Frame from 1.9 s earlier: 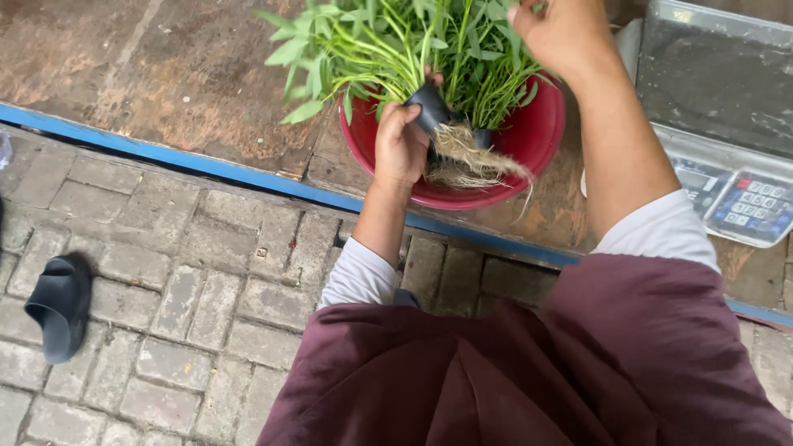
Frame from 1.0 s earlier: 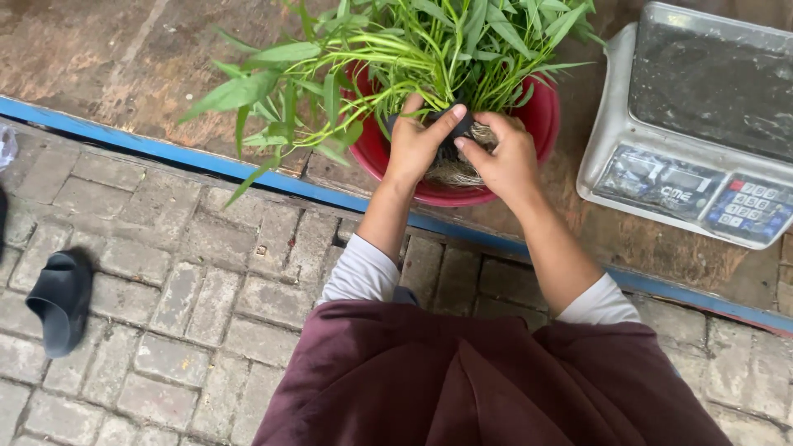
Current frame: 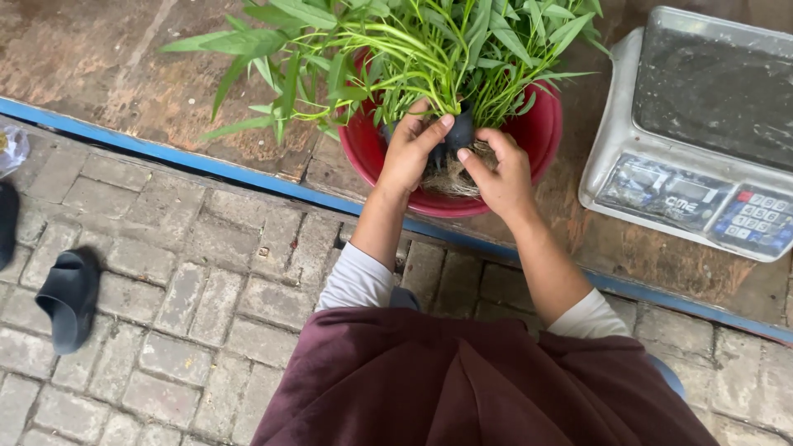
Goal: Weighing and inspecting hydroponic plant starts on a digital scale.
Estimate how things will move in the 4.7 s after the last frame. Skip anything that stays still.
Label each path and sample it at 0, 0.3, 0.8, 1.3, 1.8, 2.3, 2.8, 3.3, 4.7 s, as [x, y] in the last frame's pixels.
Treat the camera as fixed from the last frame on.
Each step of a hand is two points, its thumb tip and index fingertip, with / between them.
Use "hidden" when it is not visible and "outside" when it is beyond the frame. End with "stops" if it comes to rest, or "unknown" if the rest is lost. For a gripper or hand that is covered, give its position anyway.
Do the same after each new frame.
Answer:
leafy plant start in black net pot: [429, 77] [428, 78] [430, 79] [435, 77] [441, 72] [428, 67] [423, 66] [429, 67] [394, 61]
left hand: [450, 119]/[453, 97] [450, 121]/[454, 99] [450, 120]/[452, 96] [455, 128]/[452, 93] [459, 139]/[443, 90] [442, 128]/[441, 93] [437, 125]/[435, 88] [447, 129]/[427, 86] [414, 113]/[423, 88]
right hand: [461, 153]/[473, 135] [461, 156]/[474, 139] [461, 154]/[472, 137] [466, 150]/[471, 137] [479, 144]/[475, 134] [489, 147]/[489, 140] [479, 154]/[487, 145] [462, 162]/[484, 149] [484, 151]/[488, 137]

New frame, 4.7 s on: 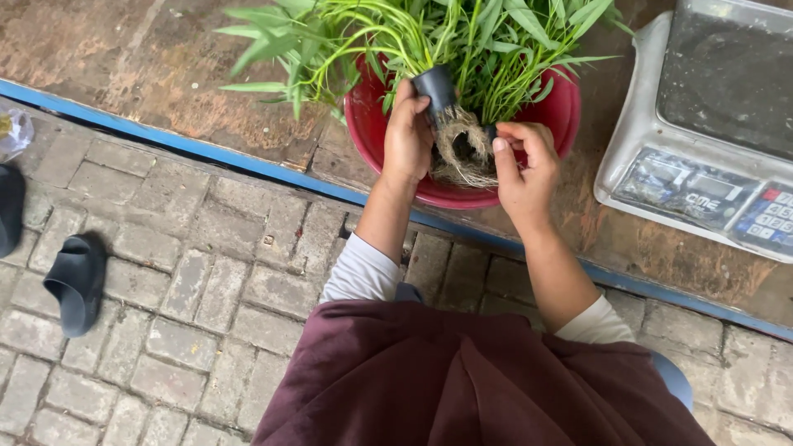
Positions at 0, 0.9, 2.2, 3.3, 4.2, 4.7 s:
leafy plant start in black net pot: [405, 47] [438, 60] [458, 63] [548, 74] [561, 73] [544, 79]
left hand: [425, 101]/[434, 76] [440, 118]/[448, 65] [459, 119]/[455, 74] [502, 144]/[495, 90] [449, 102]/[442, 73] [455, 112]/[451, 83]
right hand: [496, 141]/[501, 126] [474, 155]/[483, 149] [463, 165]/[474, 161] [544, 79]/[559, 69] [560, 75]/[570, 66] [541, 82]/[556, 66]

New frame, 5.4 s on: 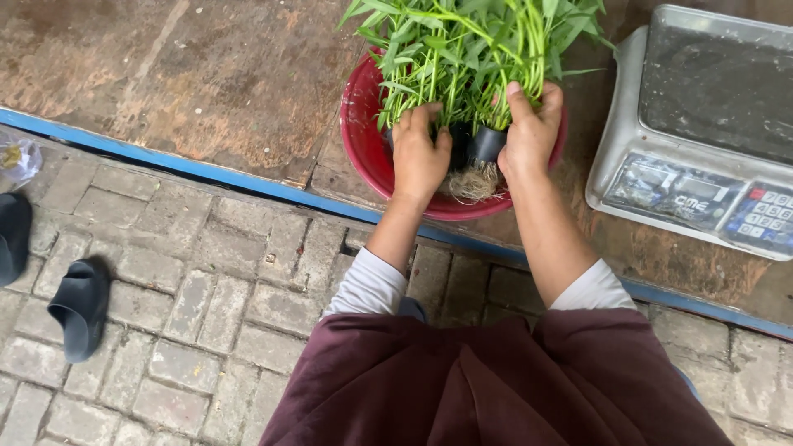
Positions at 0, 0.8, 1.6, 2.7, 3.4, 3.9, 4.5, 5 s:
leafy plant start in black net pot: [513, 87] [509, 89] [523, 88] [518, 90] [558, 73] [565, 62] [523, 84] [503, 96]
leafy plant start in black net pot: [455, 87] [455, 87] [466, 93] [459, 93] [456, 81] [450, 76] [454, 88] [436, 94]
left hand: [443, 132]/[435, 105] [456, 138]/[441, 132] [473, 139]/[455, 102] [425, 110]/[400, 71] [447, 125]/[433, 90] [438, 124]/[431, 91] [457, 130]/[437, 91] [457, 118]/[456, 105]
right hand: [514, 86]/[529, 83] [488, 141]/[510, 109] [501, 140]/[518, 113] [495, 136]/[514, 108] [543, 122]/[546, 91] [551, 111]/[561, 77] [498, 133]/[513, 104] [498, 122]/[496, 98]

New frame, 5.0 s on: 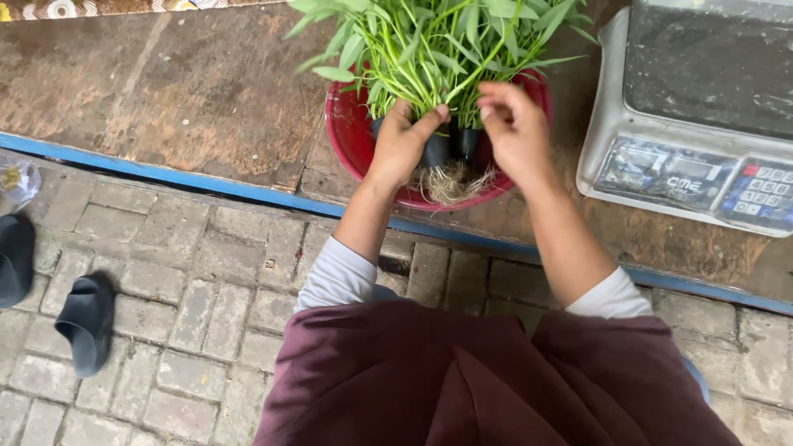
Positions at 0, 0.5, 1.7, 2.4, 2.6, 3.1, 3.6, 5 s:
leafy plant start in black net pot: [477, 87] [477, 87] [477, 87] [477, 87] [477, 87] [444, 78] [519, 37] [489, 70]
leafy plant start in black net pot: [419, 87] [389, 71] [450, 57] [325, 43] [326, 55] [313, 65] [328, 78] hidden
left hand: [442, 109]/[440, 96] [409, 83]/[412, 71] [466, 88]/[472, 72] [336, 40]/[345, 31] [338, 51]/[349, 49] [333, 72]/[338, 62] [350, 87]/[361, 87] [486, 97]/[471, 66]
right hand: [484, 111]/[480, 87] [509, 16]/outside [470, 140]/[479, 108] [474, 142]/[468, 132] [455, 139]/[448, 122] [416, 146]/[416, 109] [520, 79]/[536, 38] [461, 152]/[468, 134]

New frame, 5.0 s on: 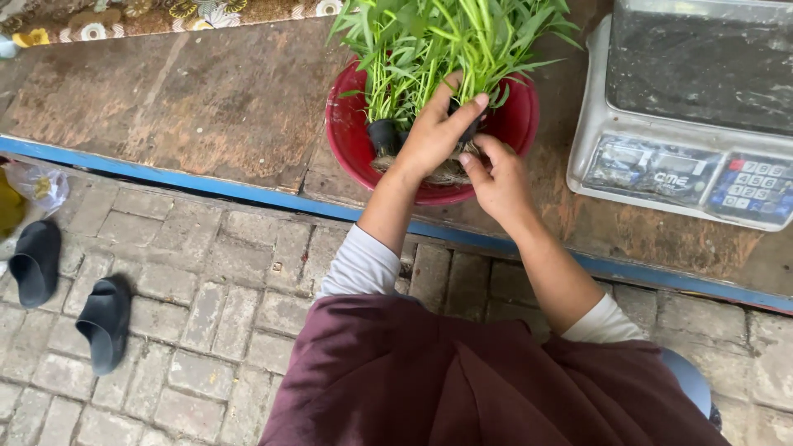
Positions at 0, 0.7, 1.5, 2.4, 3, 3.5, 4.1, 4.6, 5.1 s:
leafy plant start in black net pot: [477, 72] [459, 56] [456, 58] [468, 73] [494, 67] [497, 66] [490, 71] [490, 81] [495, 84]
left hand: [485, 101]/[471, 73] [464, 78]/[465, 63] [458, 86]/[461, 71] [486, 116]/[475, 87] [465, 115]/[469, 94] [479, 133]/[471, 92] [462, 139]/[463, 97] [468, 157]/[462, 106] [471, 159]/[471, 103]
right hand: [464, 156]/[470, 138] [475, 143]/[483, 131] [483, 143]/[487, 127] [468, 160]/[487, 137] [480, 147]/[486, 136] [473, 149]/[481, 138] [473, 158]/[482, 140] [483, 144]/[486, 122] [479, 140]/[485, 112]

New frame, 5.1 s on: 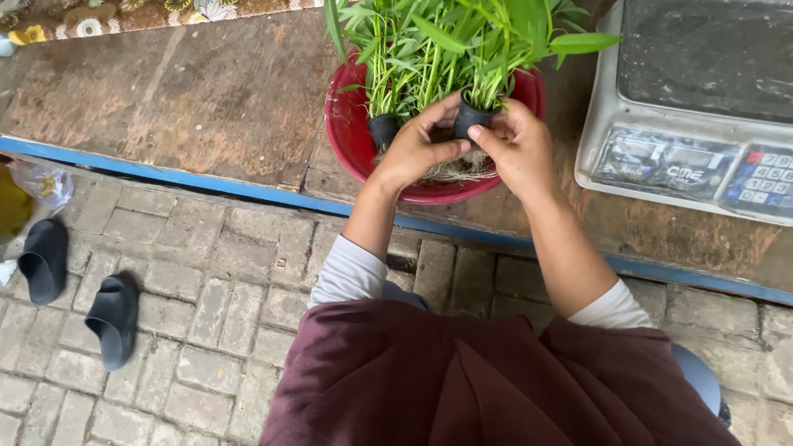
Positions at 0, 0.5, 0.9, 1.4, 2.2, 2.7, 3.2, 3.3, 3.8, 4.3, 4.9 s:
leafy plant start in black net pot: [489, 72] [482, 54] [470, 55] [454, 50] [445, 60] [438, 51] [435, 51] [434, 52] [378, 49] [325, 55] [377, 70]
leafy plant start in black net pot: hidden hidden hidden hidden hidden hidden [489, 78] [489, 78] [489, 78] [470, 69] [490, 55]
left hand: [467, 150]/[466, 92] [458, 126]/[457, 82] [467, 121]/[463, 89] [464, 106]/[454, 78] [474, 117]/[471, 84] [466, 98]/[453, 63] [457, 96]/[447, 61] [457, 99]/[447, 64] [396, 87]/[386, 62] [349, 87]/[350, 70] [425, 103]/[392, 90]
right hand: [474, 130]/[481, 101] [470, 134]/[473, 113] [465, 134]/[476, 123] [451, 132]/[470, 118] [458, 138]/[478, 119] [465, 133]/[469, 125] [468, 137]/[474, 125] [469, 137]/[473, 126] [469, 128]/[469, 116] [464, 111]/[484, 96] [489, 102]/[514, 76]

